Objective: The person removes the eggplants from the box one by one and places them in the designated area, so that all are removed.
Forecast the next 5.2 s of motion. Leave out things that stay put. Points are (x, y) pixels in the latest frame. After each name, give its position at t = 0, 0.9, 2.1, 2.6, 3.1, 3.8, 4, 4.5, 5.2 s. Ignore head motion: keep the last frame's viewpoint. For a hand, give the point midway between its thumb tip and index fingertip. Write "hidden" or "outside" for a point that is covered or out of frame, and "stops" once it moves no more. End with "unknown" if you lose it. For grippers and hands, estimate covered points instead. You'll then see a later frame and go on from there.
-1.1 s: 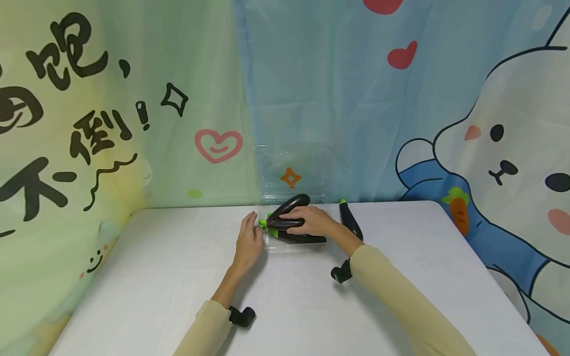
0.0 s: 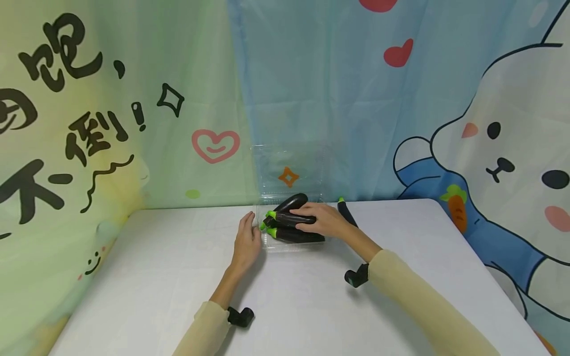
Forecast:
dark purple eggplant: (294, 219) (309, 207) (345, 201) (360, 203) (366, 207) (368, 214) stops
right hand: (301, 217) (315, 207) (346, 199) (361, 198) (369, 201) (369, 204) stops

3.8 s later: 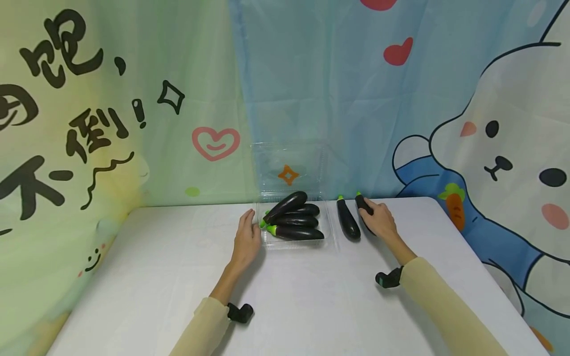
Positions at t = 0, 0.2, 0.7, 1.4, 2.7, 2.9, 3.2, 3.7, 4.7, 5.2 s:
right hand: (368, 202) (369, 203) (370, 204) (368, 204) (351, 191) (334, 195) (314, 202) (306, 207) (292, 204) (289, 203)

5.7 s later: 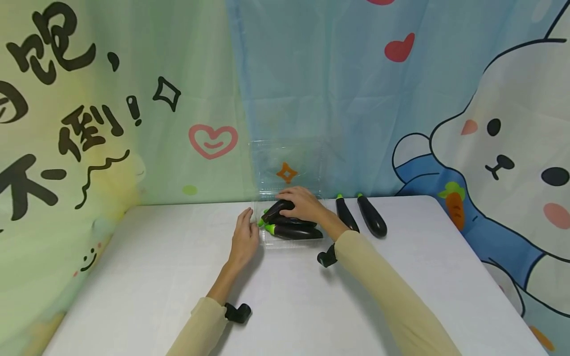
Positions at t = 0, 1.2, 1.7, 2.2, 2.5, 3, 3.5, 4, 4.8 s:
dark purple eggplant: (278, 209) (284, 210) (289, 212) (289, 213) (292, 210) (296, 207) (301, 208) (308, 203) (328, 197)
right hand: (285, 205) (291, 207) (300, 210) (299, 212) (300, 211) (305, 207) (308, 208) (316, 202) (336, 199)

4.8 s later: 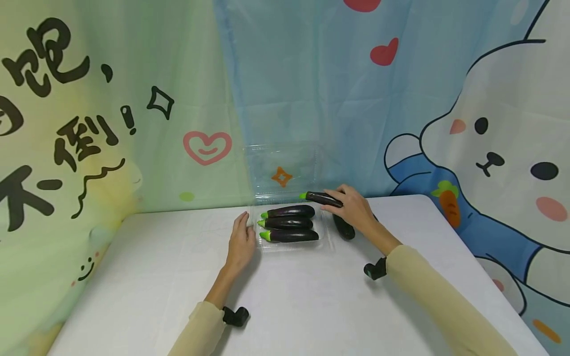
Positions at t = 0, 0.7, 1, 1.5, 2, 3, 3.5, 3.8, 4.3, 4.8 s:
dark purple eggplant: (322, 199) (348, 195) (360, 195) (373, 196) (380, 197) (387, 197) stops
right hand: (330, 200) (356, 196) (367, 195) (378, 196) (385, 196) (393, 196) stops

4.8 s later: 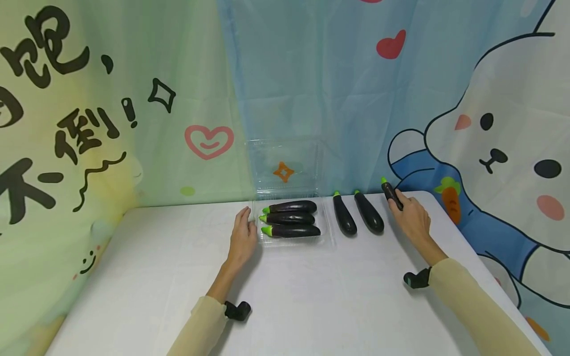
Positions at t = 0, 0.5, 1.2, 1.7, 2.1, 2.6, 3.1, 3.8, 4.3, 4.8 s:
dark purple eggplant: (392, 195) (392, 196) (391, 198) (390, 200) (387, 202) (385, 204) (386, 204) (390, 204) (394, 210) (394, 210)
right hand: (398, 195) (397, 199) (396, 198) (394, 197) (391, 196) (390, 198) (392, 197) (396, 195) (364, 189) (318, 221)

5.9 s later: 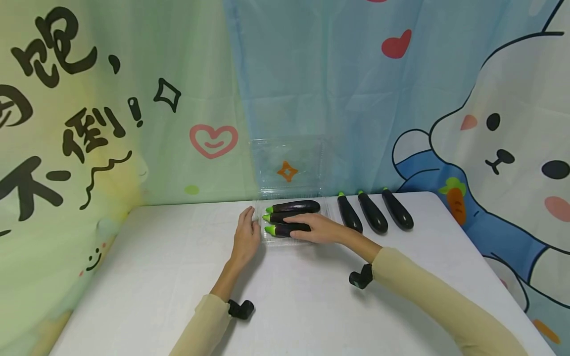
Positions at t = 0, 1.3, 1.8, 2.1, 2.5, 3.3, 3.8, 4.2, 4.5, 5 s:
dark purple eggplant: (293, 229) (290, 233) (288, 232) (288, 231) (291, 226) (320, 222) (334, 232) (348, 240) (357, 246) (364, 245)
right hand: (295, 226) (289, 227) (287, 230) (287, 229) (289, 220) (319, 216) (332, 226) (346, 233) (354, 236) (362, 235)

